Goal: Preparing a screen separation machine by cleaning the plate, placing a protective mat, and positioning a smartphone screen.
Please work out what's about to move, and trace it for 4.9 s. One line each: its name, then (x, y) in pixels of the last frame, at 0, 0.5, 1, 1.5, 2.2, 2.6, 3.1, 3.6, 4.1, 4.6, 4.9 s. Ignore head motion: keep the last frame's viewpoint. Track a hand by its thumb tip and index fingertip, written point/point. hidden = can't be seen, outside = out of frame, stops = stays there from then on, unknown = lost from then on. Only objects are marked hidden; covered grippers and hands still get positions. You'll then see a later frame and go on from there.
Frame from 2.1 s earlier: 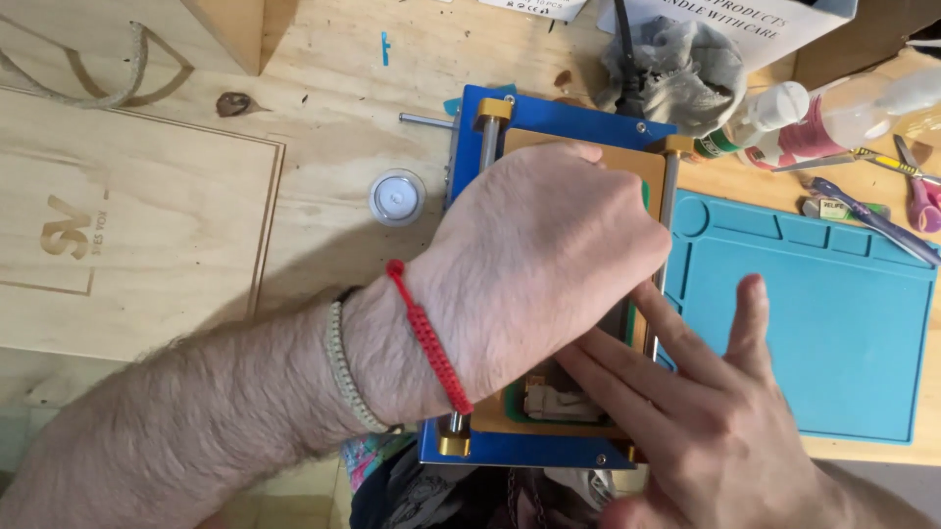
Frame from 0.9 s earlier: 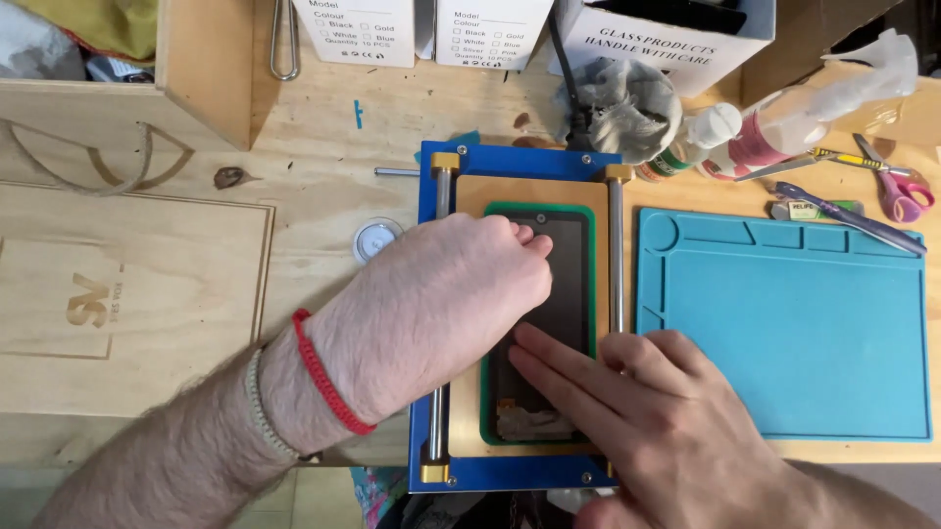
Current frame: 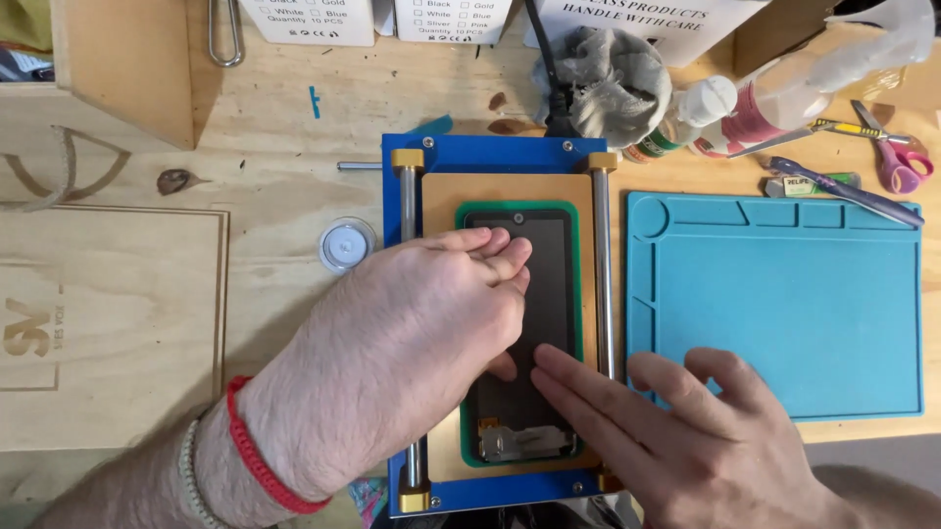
left hand: (507, 345)/(523, 271) (502, 343)/(518, 272) (475, 310)/(525, 258) (566, 359)/(546, 298) (600, 348)/(554, 301) (578, 345)/(559, 300) (577, 352)/(563, 300) (538, 360)/(524, 264) (531, 393)/(501, 234) stops
right hand: outside/(543, 363) outside/(550, 343) outside/(530, 370) (610, 344)/(571, 274) (606, 404)/(484, 248) (648, 409)/(541, 242) (626, 410)/(540, 247) (619, 329)/(612, 229) (548, 380)/(552, 259) stops

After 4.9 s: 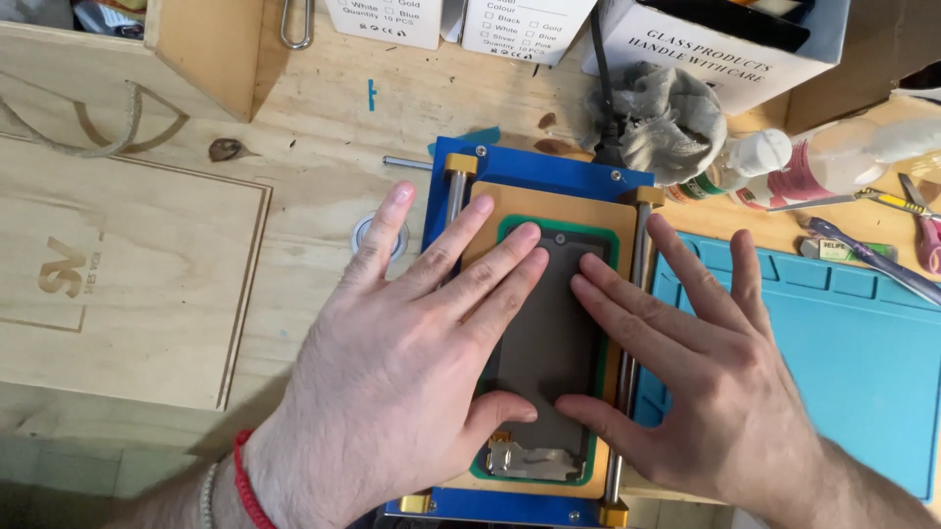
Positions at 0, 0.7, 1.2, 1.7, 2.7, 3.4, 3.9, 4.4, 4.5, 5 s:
black smartphone screen: (547, 354) (542, 348) (548, 347) (527, 354) (534, 362) (549, 353) stops
left hand: (536, 411)/(536, 249) (520, 411)/(523, 265) (526, 412)/(525, 265) (619, 451)/(608, 384) (667, 512)/(614, 379) (349, 178)/(329, 230) (315, 188)/(325, 239) (288, 247)/(289, 257) (307, 256)/(285, 270) (335, 235)/(308, 251)
right hand: (562, 407)/(580, 283) (560, 412)/(573, 276) (563, 407)/(578, 276) outside/(539, 359) (718, 489)/(613, 333) (727, 394)/(745, 402) (782, 322)/(766, 339) (820, 276)/(774, 301) (829, 272)/(786, 297) (805, 261)/(766, 299)

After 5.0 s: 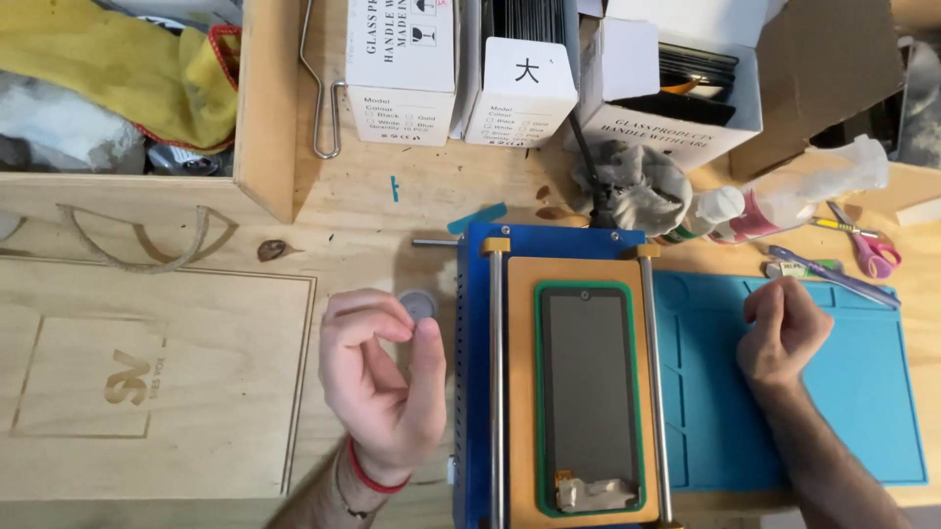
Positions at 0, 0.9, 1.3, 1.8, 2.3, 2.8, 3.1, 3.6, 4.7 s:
left hand: (420, 322)/(401, 338) (461, 120)/(416, 48) (452, 109)/(419, 55) (455, 118)/(418, 65) (459, 128)/(415, 55) (416, 259)/(414, 304) (394, 278)/(416, 278) (451, 280)/(440, 295) (644, 395)/(647, 318)
right hand: (774, 287)/(749, 321) (756, 299)/(760, 337) (757, 300)/(769, 339) (752, 294)/(762, 334) (753, 290)/(756, 330) (773, 295)/(730, 310) (785, 263)/(776, 264) (734, 310)/(715, 326) (754, 318)/(739, 341)

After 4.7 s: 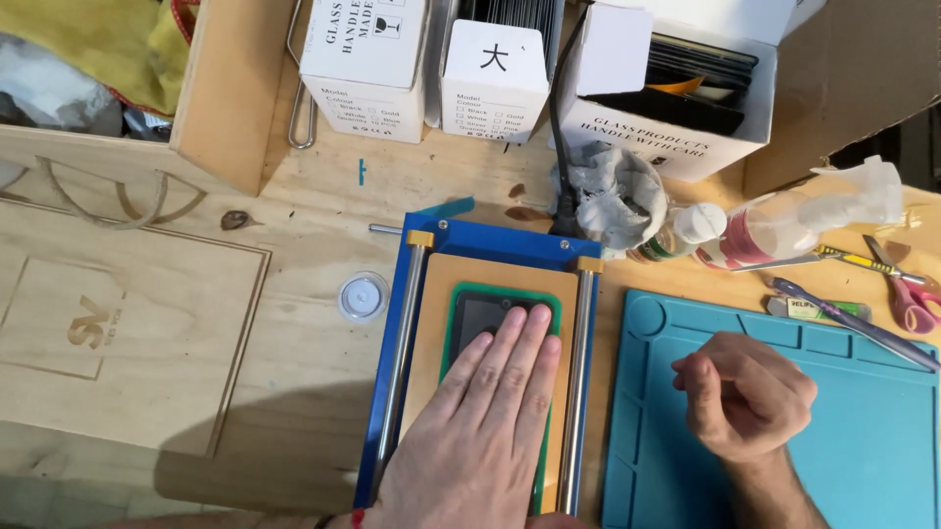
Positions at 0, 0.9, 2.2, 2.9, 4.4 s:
left hand: (542, 422)/(559, 339) (387, 346)/(436, 274) (308, 231)/(333, 293) (369, 525)/(471, 391) outside/(462, 386)
right hand: (699, 356)/(688, 380) (691, 342)/(683, 371) (639, 373)/(609, 350) (585, 526)/(544, 389) (486, 442)/(465, 307)

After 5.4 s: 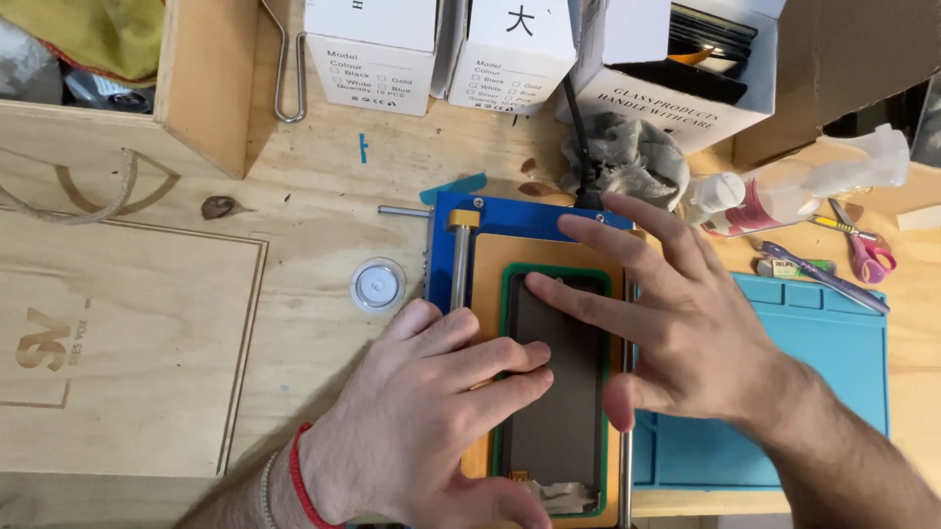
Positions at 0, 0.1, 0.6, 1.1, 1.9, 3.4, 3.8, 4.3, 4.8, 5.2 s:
left hand: (558, 523)/(550, 372) (563, 526)/(549, 375) (566, 528)/(545, 373) outside/(544, 371) (372, 229)/(392, 282) (434, 263)/(411, 299) stops
right hand: (613, 419)/(536, 284) (603, 421)/(525, 280) (662, 444)/(598, 290) (635, 518)/(620, 511) (659, 298)/(650, 339) (630, 331)/(602, 344) stops

